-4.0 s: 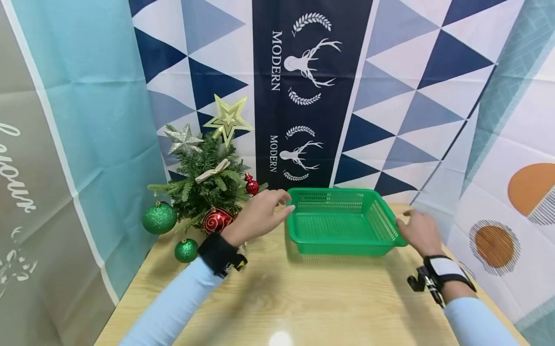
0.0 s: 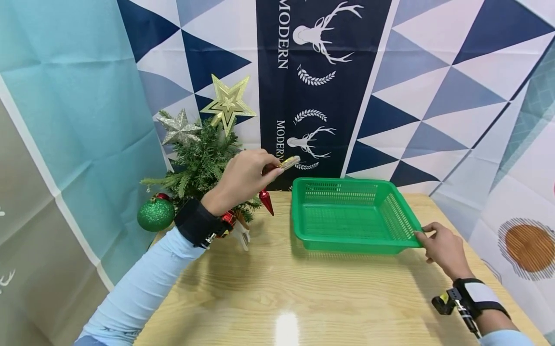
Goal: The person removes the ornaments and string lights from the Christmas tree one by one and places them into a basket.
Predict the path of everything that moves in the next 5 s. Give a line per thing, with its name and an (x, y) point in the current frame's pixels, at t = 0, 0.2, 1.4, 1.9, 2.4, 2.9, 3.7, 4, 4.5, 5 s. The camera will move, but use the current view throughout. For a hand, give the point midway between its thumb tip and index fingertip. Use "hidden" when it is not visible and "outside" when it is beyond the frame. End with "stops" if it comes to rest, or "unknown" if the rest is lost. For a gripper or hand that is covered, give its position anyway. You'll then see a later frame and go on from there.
gold ribbon bow ornament: (287, 163) (297, 170) (316, 187) (316, 192) (315, 195) (318, 198) (319, 205) (319, 207) (323, 210) (324, 215)
left hand: (289, 170) (300, 175) (320, 192) (321, 197) (321, 200) (323, 202) (325, 209) (326, 211) (328, 214) (329, 219)

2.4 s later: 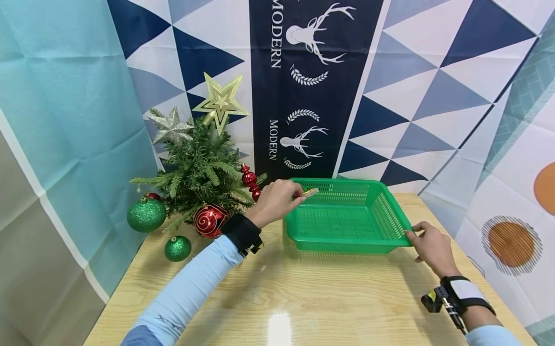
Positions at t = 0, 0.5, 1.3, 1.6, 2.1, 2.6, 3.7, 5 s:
gold ribbon bow ornament: (308, 194) (311, 197) (312, 204) (312, 206) (316, 209) (317, 214) (318, 220) (319, 227)
left hand: (314, 199) (316, 201) (318, 208) (319, 210) (321, 214) (322, 218) (322, 225) (324, 228)

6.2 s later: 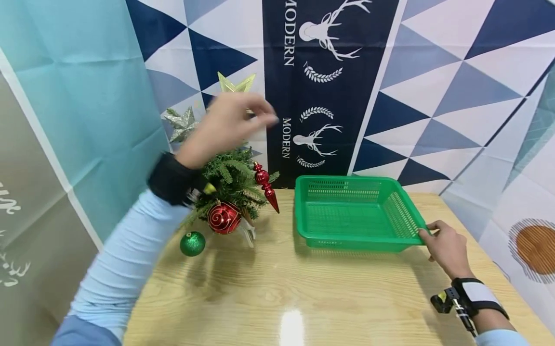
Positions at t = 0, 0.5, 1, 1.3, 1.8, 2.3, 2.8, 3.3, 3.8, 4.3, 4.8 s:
gold star tree topper: (235, 93) (236, 102) (236, 100) (237, 100) (236, 100) (237, 91) (249, 91) (259, 101) (272, 110) (286, 119) (296, 127)
left hand: (284, 122) (229, 106) (227, 106) (225, 106) (224, 104) (226, 98) (239, 101) (249, 109) (261, 118) (274, 125) (284, 132)

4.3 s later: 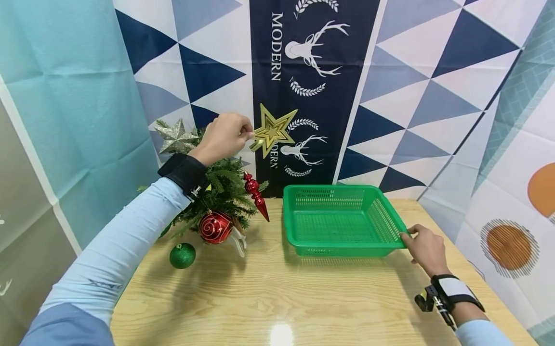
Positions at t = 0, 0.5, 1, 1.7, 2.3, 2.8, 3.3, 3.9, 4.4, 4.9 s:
gold star tree topper: (273, 130) (283, 137) (292, 144) (300, 152) (309, 162) (314, 170) (319, 178) (324, 185) (329, 192) (331, 197)
left hand: (262, 135) (271, 142) (280, 148) (289, 154) (299, 163) (305, 171) (310, 178) (314, 185) (320, 192) (322, 197)

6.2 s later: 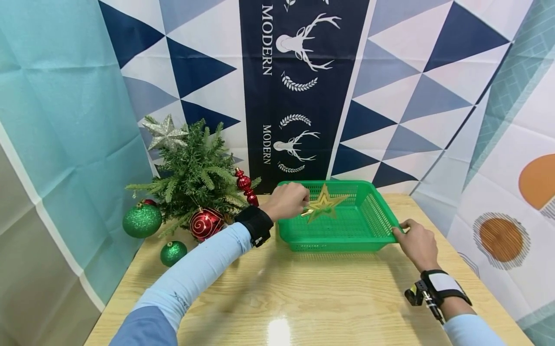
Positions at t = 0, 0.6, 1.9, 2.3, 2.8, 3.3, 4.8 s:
gold star tree topper: (324, 204) (325, 209) (331, 224) (333, 228) (335, 232) (336, 233) (339, 238)
left hand: (309, 203) (314, 209) (317, 217) (322, 224) (325, 228) (327, 231) (201, 197)

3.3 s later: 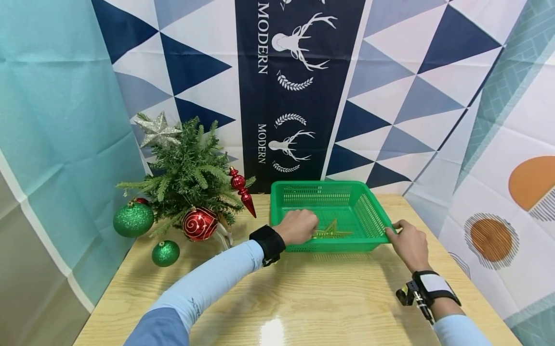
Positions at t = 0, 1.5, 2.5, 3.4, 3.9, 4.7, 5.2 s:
red bauble with swirl pattern: (199, 224) (199, 224) (186, 218) (203, 216) (223, 217) (249, 213) (260, 213)
left hand: (321, 231) (194, 197) (190, 185) (209, 187) (228, 188) (259, 187) (272, 188)

